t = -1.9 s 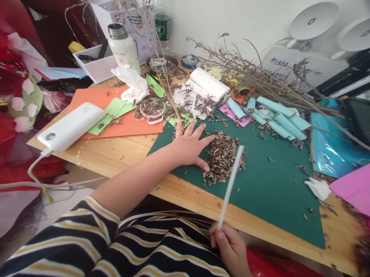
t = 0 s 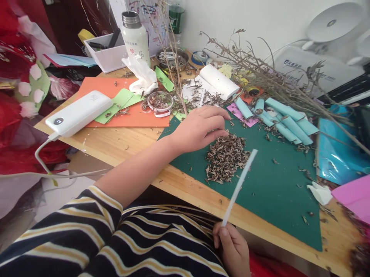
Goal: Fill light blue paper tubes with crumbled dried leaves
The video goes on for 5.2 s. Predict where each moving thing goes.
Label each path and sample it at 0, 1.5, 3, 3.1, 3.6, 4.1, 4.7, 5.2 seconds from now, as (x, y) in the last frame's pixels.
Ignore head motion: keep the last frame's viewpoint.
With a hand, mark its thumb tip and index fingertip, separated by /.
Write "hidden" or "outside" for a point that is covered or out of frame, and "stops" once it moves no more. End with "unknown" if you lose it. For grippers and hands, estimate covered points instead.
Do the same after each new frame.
translucent white glue stick: (239, 188) (233, 192) (214, 192) (231, 194) (230, 190) (222, 190) (214, 188) (223, 188)
left hand: (228, 132)/(219, 135) (220, 126)/(228, 123) (198, 159)/(198, 157) (201, 161)/(203, 160) (202, 158)/(204, 158) stops
right hand: (222, 228)/(214, 239) (216, 232)/(211, 245) (213, 234)/(208, 245) (214, 238)/(208, 245) (216, 234)/(211, 245) (214, 237)/(207, 243) (212, 230)/(209, 244) (216, 231)/(212, 247)

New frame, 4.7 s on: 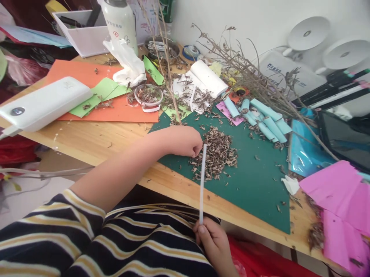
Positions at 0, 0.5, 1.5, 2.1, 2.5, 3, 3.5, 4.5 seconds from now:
translucent white glue stick: (202, 185) (210, 185) (279, 223) (290, 217) (240, 184) (236, 184) (235, 186) (235, 190)
left hand: (192, 153)/(193, 157) (193, 154)/(193, 157) (203, 150)/(199, 154) (200, 150)/(197, 155) (207, 141)/(203, 144) (215, 147)/(213, 142) (215, 145)/(215, 139) (232, 203)/(234, 187)
right hand: (199, 226)/(196, 239) (203, 227)/(199, 242) (216, 243)/(207, 240) (226, 243)/(216, 238) (232, 231)/(224, 237) (224, 225)/(217, 235) unknown

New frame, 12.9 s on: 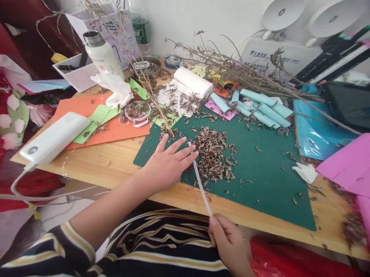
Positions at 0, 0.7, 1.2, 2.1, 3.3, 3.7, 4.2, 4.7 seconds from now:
translucent white glue stick: (199, 182) (195, 183) (197, 183) (196, 181) (202, 184) (212, 179) (207, 172) (211, 171)
left hand: (184, 165)/(198, 155) (179, 160)/(191, 157) (185, 155)/(183, 158) (184, 157)/(182, 160) (180, 157)/(179, 155) (177, 163)/(178, 162) (185, 187)/(188, 166) (190, 190)/(187, 164)
right hand: (211, 217)/(214, 240) (210, 219)/(213, 240) (213, 220)/(215, 241) (214, 220)/(216, 242) (221, 217)/(223, 223) (244, 197)/(240, 190) (234, 200)/(233, 183) (221, 204)/(227, 179)

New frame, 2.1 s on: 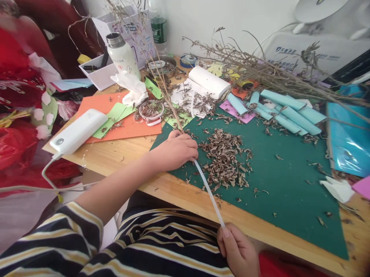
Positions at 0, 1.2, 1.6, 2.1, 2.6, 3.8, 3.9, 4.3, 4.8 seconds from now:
translucent white glue stick: (206, 185) (212, 188) (224, 184) (219, 177) (223, 175) (223, 165) (223, 165) (224, 160) (226, 156)
pile of crumbled dried leaves: (225, 158) (225, 158) (225, 158) (225, 158) (225, 158) (226, 148) (225, 147) stops
left hand: (195, 158)/(192, 161) (190, 157)/(189, 156) (187, 164)/(188, 162) (195, 189)/(198, 168) (199, 193)/(198, 165) (211, 180)/(203, 148) (211, 178)/(204, 147) (215, 167)/(206, 139) (219, 153)/(208, 129)
right hand: (223, 227)/(224, 251) (232, 225)/(232, 232) (260, 208)/(255, 199) (248, 210)/(248, 191) (232, 211)/(240, 186) (230, 191)/(242, 169) (231, 189)/(242, 167) (233, 178)/(244, 157) (235, 165)/(248, 145)

